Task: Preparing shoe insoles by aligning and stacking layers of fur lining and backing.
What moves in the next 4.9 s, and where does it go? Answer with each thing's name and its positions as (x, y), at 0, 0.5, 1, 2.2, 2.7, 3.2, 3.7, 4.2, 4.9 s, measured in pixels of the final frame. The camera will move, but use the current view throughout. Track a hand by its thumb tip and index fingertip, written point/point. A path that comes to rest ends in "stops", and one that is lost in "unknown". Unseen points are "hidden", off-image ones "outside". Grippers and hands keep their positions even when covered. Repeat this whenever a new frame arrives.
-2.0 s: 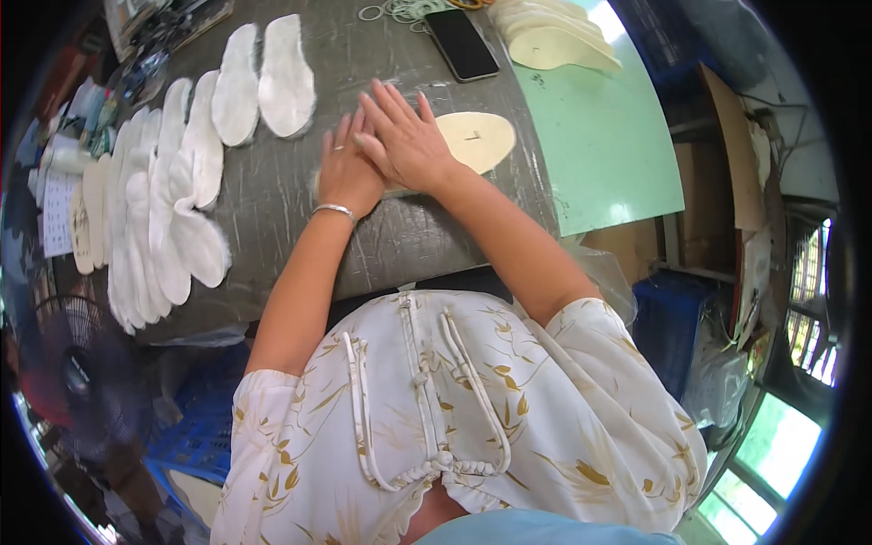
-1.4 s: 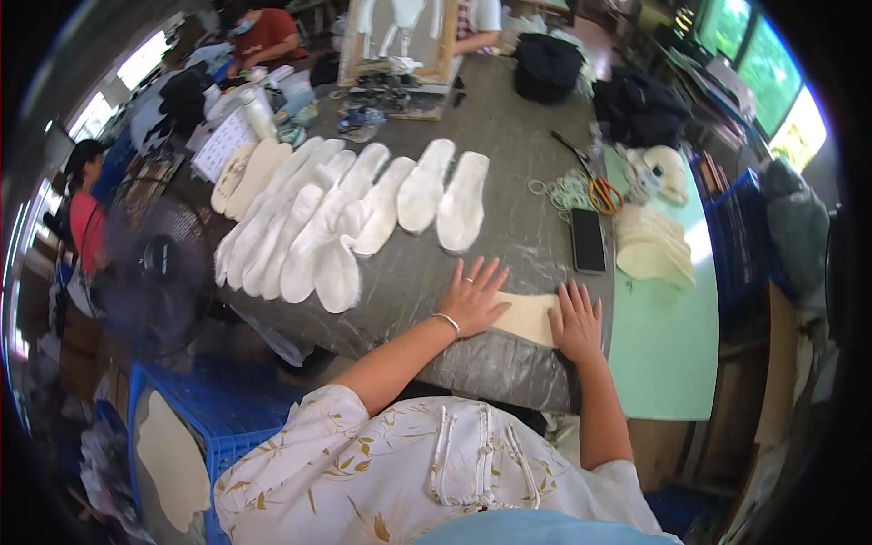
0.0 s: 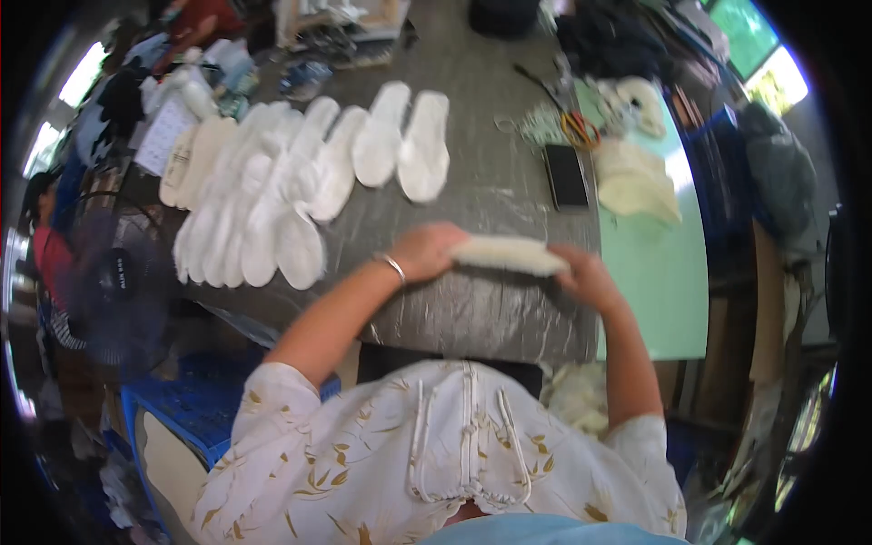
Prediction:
fur insole with cream backing: (507, 255) (513, 227) (526, 235) (520, 223) (582, 252) (540, 263) (520, 273) (555, 277) (630, 198)
left hand: (454, 258)/(465, 238) (426, 202)/(449, 188) (418, 200)/(443, 185) (514, 177)/(502, 104) (483, 229)/(533, 205) (479, 251)/(522, 227) (430, 271)/(447, 254) (462, 261)/(462, 251) (448, 268)/(450, 262)
right hand: (558, 274)/(553, 246) (591, 240)/(583, 222) (596, 243)/(591, 226) (529, 233)/(519, 216) (589, 240)/(605, 207) (581, 267)/(584, 246) (592, 291)/(592, 276) (620, 277)/(627, 264) (662, 221)/(657, 206)

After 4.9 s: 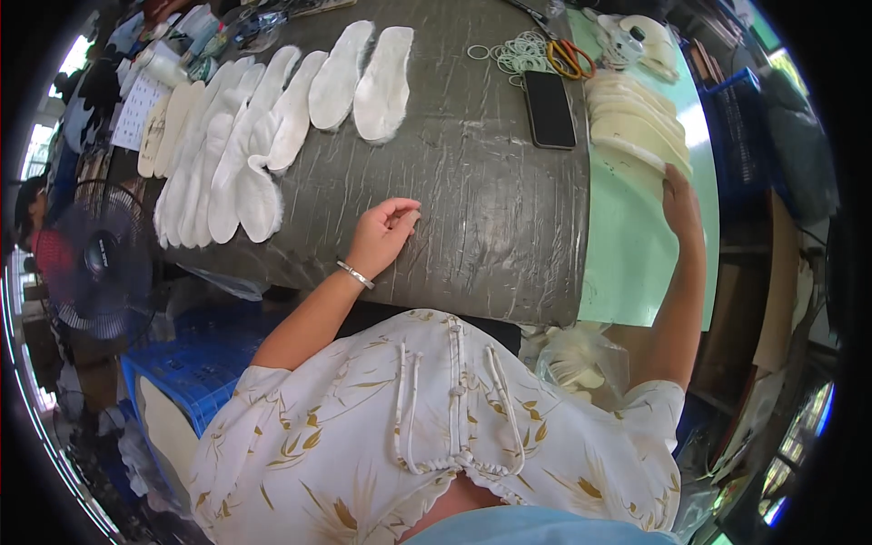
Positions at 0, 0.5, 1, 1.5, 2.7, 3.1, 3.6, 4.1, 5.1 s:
white fur lining: (258, 180) (258, 180) (236, 146) (240, 135) (215, 77) (191, 94) (511, 210) (463, 217) (418, 221)
left hand: (414, 215)/(418, 209) (280, 237)/(267, 217) (199, 148)/(199, 140) (273, 176)/(264, 162) (293, 167)/(288, 159) (278, 172)/(269, 162) (424, 180)/(421, 151) (368, 192)/(366, 177) (201, 401)/(184, 403)
right hand: (671, 181)/(665, 163) (605, 122)/(604, 106) (343, 144)/(338, 128) (216, 110)/(219, 102) (180, 22)/(186, 17) (180, 47)/(188, 33) (591, 244)/(590, 232) (566, 229)/(568, 207) (569, 179)/(568, 155)

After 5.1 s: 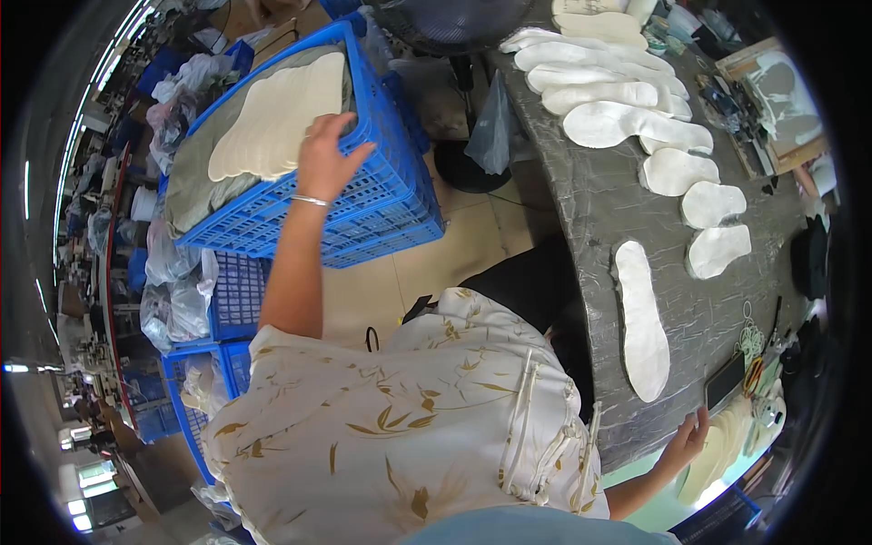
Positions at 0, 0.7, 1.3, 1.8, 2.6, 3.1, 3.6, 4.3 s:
cream insole backing marked L: (322, 95) (291, 101) (328, 109) (324, 111) outside (706, 312) (646, 344) (644, 329)
left hand: (368, 145)/(355, 124) (287, 129)/(282, 125) (338, 154)/(311, 133) (340, 176)/(321, 164) (325, 99)/(296, 70) (593, 186)/(608, 181) (612, 259)/(622, 243) (610, 255)/(615, 229)
right hand: (691, 415)/(703, 405) (691, 359)/(699, 347) (378, 163)/(371, 137) (354, 146)/(352, 142) unknown

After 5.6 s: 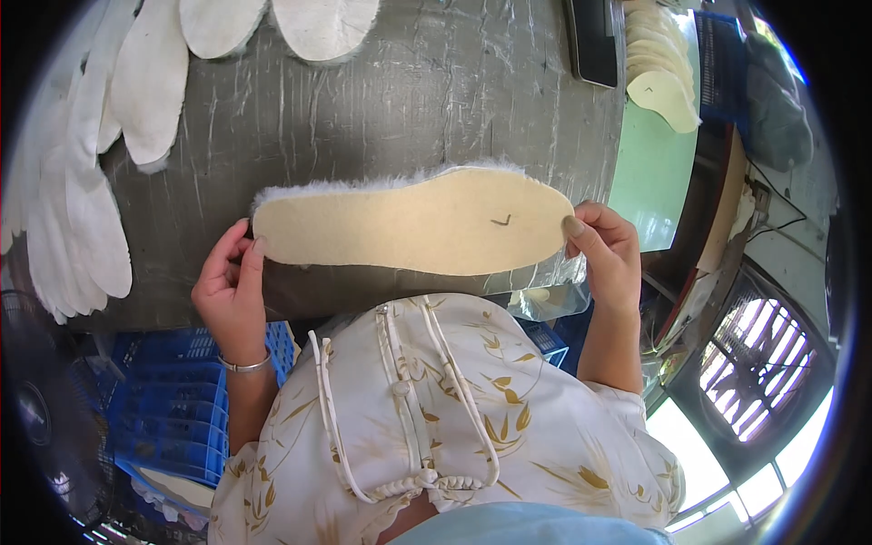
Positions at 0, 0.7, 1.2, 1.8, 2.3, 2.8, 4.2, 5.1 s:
white fur lining: (395, 181) (395, 181) (395, 181) (395, 181) (467, 177) (414, 295) (423, 519) (309, 469)
cream insole backing marked L: (413, 226) (408, 232) (405, 230) (416, 215) (441, 257) (439, 307) outside (381, 529)
left hand: (257, 243)/(244, 222) (242, 256)/(231, 240) (231, 257)/(220, 241) (245, 239)/(202, 219) (503, 248)/(519, 204) (409, 322)/(404, 252) outside outside
right hand: (570, 223)/(563, 221) (541, 226)/(535, 217) (531, 222)/(526, 219) (525, 207)/(526, 212) (532, 214)/(532, 215) (520, 308)/(510, 310) outside (471, 498)/(477, 506)

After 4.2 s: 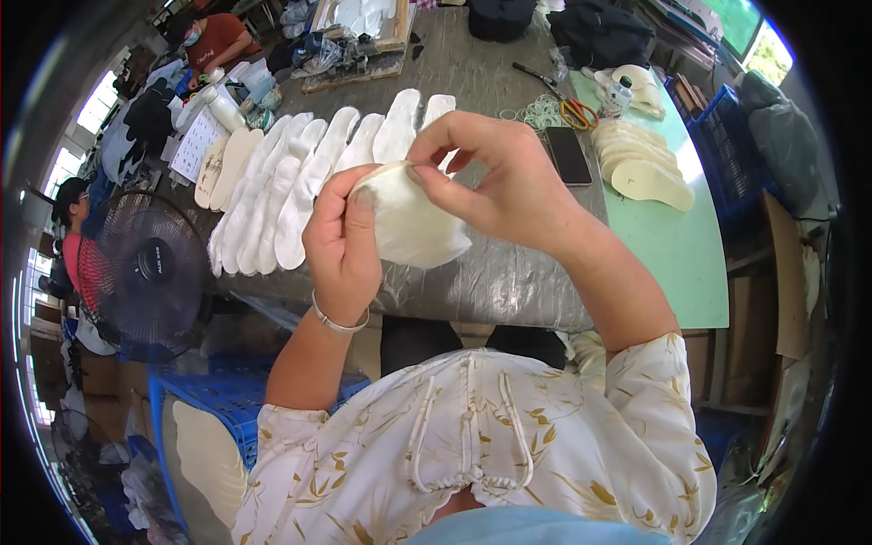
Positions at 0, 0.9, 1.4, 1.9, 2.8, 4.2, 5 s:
white fur lining: (416, 222) (392, 208) (435, 193) (404, 190) (407, 196) (409, 205) (498, 237)
cream insole backing marked L: (388, 168) (404, 192) (411, 182) (416, 174) (417, 180) (419, 181) (504, 229)
left hand: (362, 191)/(376, 171) (327, 171)/(347, 168) (398, 167)/(416, 155) (366, 182)/(393, 162) (347, 188)/(364, 157) (368, 204)/(378, 171) (501, 245)/(503, 221)
right hand: (426, 177)/(420, 161) (438, 229)/(433, 201) (460, 148)/(452, 148) (472, 221)/(467, 200) (500, 226)/(505, 206) (482, 220)/(490, 216) (521, 245)/(524, 240)

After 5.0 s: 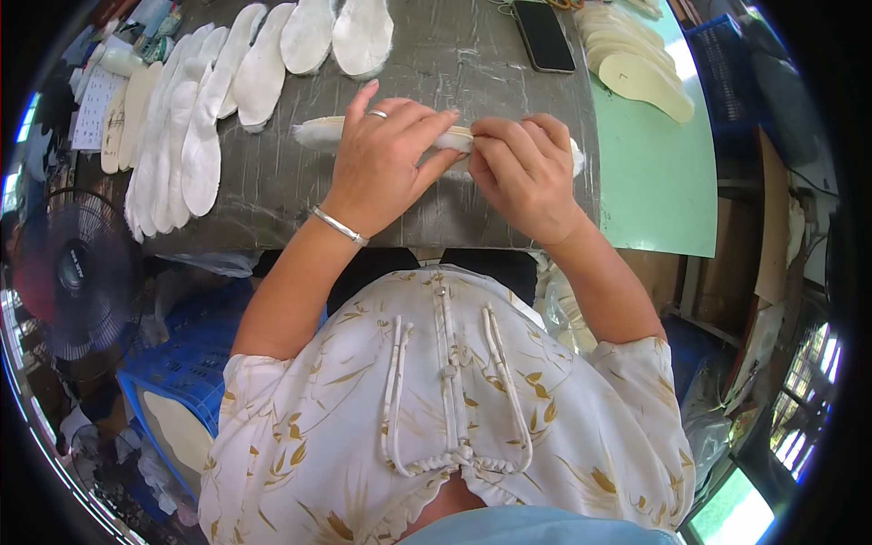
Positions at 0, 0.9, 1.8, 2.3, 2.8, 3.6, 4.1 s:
white fur lining: (447, 142) (439, 163) (458, 172) (450, 178) (456, 185) (444, 190) (439, 184)
cream insole backing marked L: (455, 131) (450, 144) (463, 158) (454, 161) (460, 168) (451, 171) (477, 164)
left hand: (453, 152)/(454, 120) (428, 159)/(439, 146) (437, 167)/(440, 167) (484, 177)/(497, 161) (485, 181)/(501, 165) (482, 176)/(497, 163) (460, 173)/(482, 159)
right hand: (481, 153)/(485, 148) (521, 160)/(528, 152) (515, 164)/(524, 161) (523, 184)/(527, 170) (547, 200)/(539, 176) (535, 181)/(543, 177) (552, 161)/(559, 135)

